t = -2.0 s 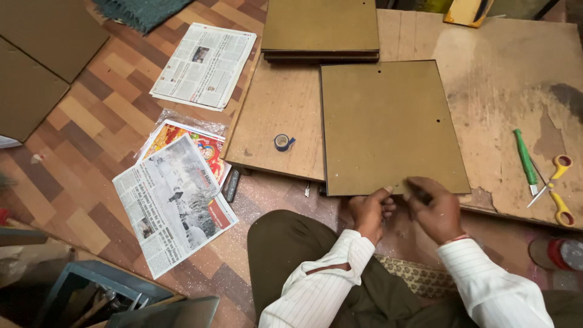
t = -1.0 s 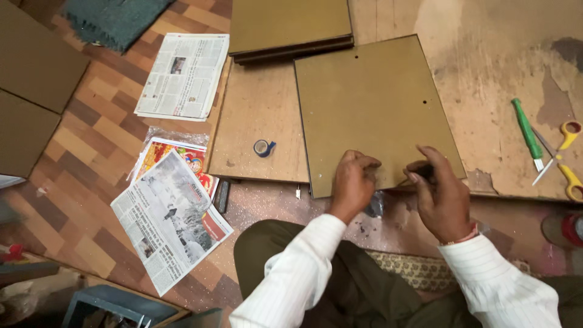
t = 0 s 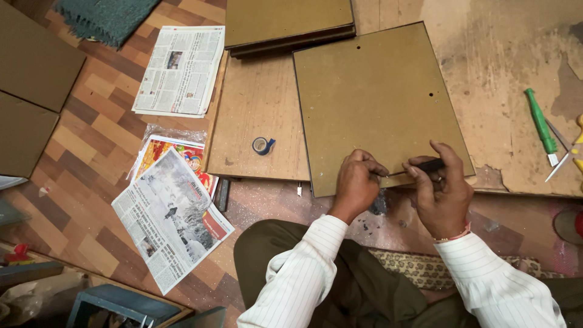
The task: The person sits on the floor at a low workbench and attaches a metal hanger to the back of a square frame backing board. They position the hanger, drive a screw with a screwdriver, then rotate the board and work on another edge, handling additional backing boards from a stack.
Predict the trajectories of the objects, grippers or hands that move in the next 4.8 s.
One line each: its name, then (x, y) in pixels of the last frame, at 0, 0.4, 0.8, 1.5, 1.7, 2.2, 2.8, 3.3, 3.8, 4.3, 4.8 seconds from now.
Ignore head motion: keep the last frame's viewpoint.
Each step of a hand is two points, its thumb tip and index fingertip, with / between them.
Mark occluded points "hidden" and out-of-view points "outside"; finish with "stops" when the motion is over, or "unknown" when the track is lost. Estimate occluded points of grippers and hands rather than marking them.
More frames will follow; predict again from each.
black-handled screwdriver: (422, 168) (416, 167) (409, 170) (410, 167) (411, 168) (420, 175) (416, 167) (417, 167) (412, 167) (415, 168) (425, 169)
left hand: (375, 177)/(385, 173) (383, 177)/(388, 173) (385, 174)/(390, 172) (384, 176)/(393, 172) (389, 174)/(393, 173) (389, 174)/(394, 172) (394, 171)/(399, 169) stops
right hand: (418, 169)/(435, 142) (409, 165)/(426, 138) (404, 171)/(413, 145) (408, 168)/(415, 137) (410, 168)/(418, 140) (409, 168)/(429, 154) (403, 164)/(422, 150) (405, 166)/(419, 160) (408, 170)/(416, 146) (404, 162)/(422, 134) (409, 163)/(430, 163)

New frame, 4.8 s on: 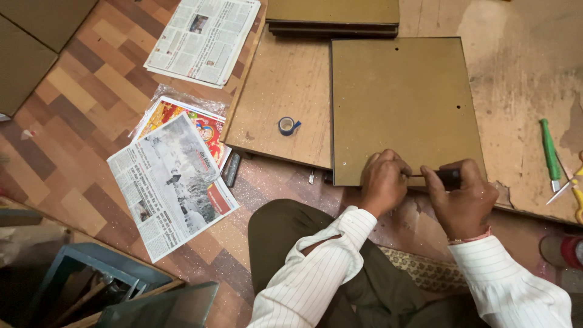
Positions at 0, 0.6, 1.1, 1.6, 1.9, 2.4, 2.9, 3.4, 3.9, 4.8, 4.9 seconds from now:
square frame with brown backing board: (404, 110) (404, 110) (410, 108) (411, 107) (413, 106) stops
black-handled screwdriver: (439, 176) (428, 177) (451, 187) (447, 184) (458, 184) (450, 190) (446, 187) (445, 187) (446, 187) (462, 186) (460, 187)
left hand: (402, 174)/(409, 174) (406, 179)/(413, 175) (415, 183)/(417, 182) (420, 184)/(424, 186) (422, 186)/(423, 184) (430, 190)/(426, 188) (436, 192)/(432, 188) (435, 189)/(431, 185) stops
right hand: (424, 168)/(445, 171) (434, 190)/(423, 182) (457, 191)/(460, 185) (465, 197)/(458, 183) (464, 182)/(469, 189) (474, 202)/(451, 186) (464, 198)/(447, 185) (462, 200)/(455, 191) (469, 199)/(457, 192) (468, 192)/(467, 184) (483, 198)/(466, 183)

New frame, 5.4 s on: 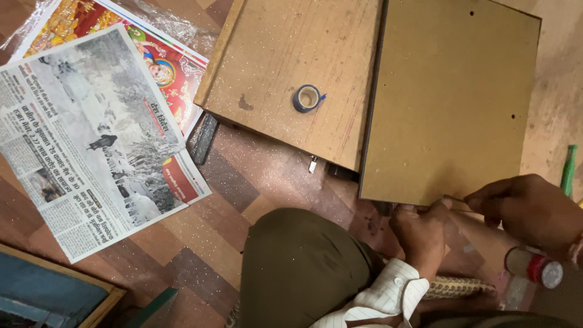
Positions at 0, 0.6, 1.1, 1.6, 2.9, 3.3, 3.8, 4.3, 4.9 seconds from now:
square frame with brown backing board: (453, 99) (453, 99) (453, 99) (453, 100) (453, 100) (449, 99) (448, 98) (436, 99) (445, 117)
black-handled screwdriver: (466, 202) (474, 202) (470, 205) (471, 206) (473, 201) (462, 200) (462, 201) (495, 208) (477, 207)
left hand: (444, 201)/(437, 193) (469, 205)/(480, 205) (470, 199)/(476, 210) (437, 204)/(439, 211) (438, 202)/(438, 203) (432, 196)/(433, 196) (430, 197)/(430, 192) (375, 169)/(368, 169) (414, 196)/(411, 201)
right hand: (480, 204)/(478, 207) (484, 200)/(481, 201) (503, 240)/(479, 210) (488, 226)/(479, 207) (482, 202)/(484, 206) (497, 226)/(461, 199) (468, 208)/(471, 202) (483, 219)/(487, 207) (463, 184)/(447, 196)

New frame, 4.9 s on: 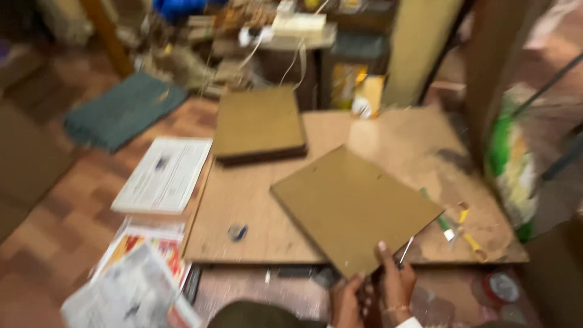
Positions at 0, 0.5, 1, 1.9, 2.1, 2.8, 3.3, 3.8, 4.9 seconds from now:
square frame with brown backing board: (353, 206) (373, 220) (376, 286) (324, 210) (327, 204) (333, 200) (335, 202) (338, 201) (341, 198)
black-handled screwdriver: (404, 255) (456, 237) (462, 253) (414, 260) (421, 253) (350, 303) (356, 300) (368, 248) (368, 249)
left hand: (363, 269)/(366, 276) (319, 243)/(343, 243) (276, 291)/(290, 283) (317, 255)/(324, 255) (321, 247)/(330, 247) (326, 260)/(328, 265) (335, 261)/(335, 264) (340, 260)/(341, 259) (347, 258)/(349, 259)
right hand: (380, 242)/(382, 257) (430, 242)/(419, 237) (459, 257)/(448, 267) (387, 256)/(384, 253) (402, 248)/(406, 248) (342, 310)/(343, 300) (351, 299)/(351, 292) (359, 254)/(359, 251) (359, 256)/(359, 250)

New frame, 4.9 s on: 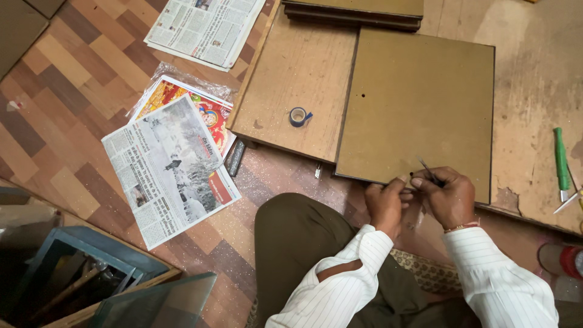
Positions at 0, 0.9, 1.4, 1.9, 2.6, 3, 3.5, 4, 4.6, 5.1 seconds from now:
black-handled screwdriver: (433, 176) (435, 168) (430, 167) (431, 158) (436, 192) (433, 191) (434, 188) stops
left hand: (402, 178)/(403, 179) (401, 178)/(403, 178) (400, 178)/(401, 180) (399, 170)/(399, 170) (406, 177)/(405, 175) (407, 177)/(407, 177) (409, 178)/(408, 180) (411, 178)/(410, 178) stops
right hand: (417, 180)/(420, 174) (417, 176)/(419, 174) (414, 176)/(418, 174) (410, 163)/(414, 158) (446, 205)/(443, 192) (443, 205)/(438, 193) (447, 202)/(440, 191) (450, 205)/(438, 190) (454, 204)/(442, 189) (454, 204)/(443, 188)

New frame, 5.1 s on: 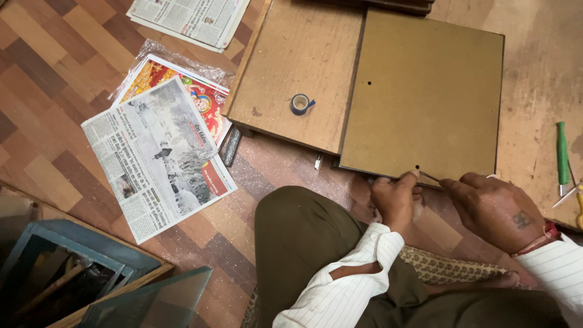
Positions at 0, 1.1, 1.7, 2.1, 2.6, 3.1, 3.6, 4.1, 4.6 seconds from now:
black-handled screwdriver: (438, 180) (447, 182) (456, 184) (450, 181) (457, 184) (447, 183) (456, 184) (453, 186) (453, 191)
left hand: (414, 171)/(412, 173) (424, 176)/(423, 174) (424, 176)/(421, 172) (424, 176)/(422, 171) (423, 177)/(419, 171) (424, 178)/(420, 173) (428, 178)/(422, 172) (446, 187)/(455, 195) (444, 187)/(446, 197)
right hand: (455, 197)/(444, 181) (471, 199)/(454, 185) (472, 184)/(470, 187) (454, 190)/(453, 181) (469, 177)/(464, 187) (451, 192)/(450, 185) (467, 181)/(460, 189) (452, 182)/(456, 191) (466, 205)/(468, 189)

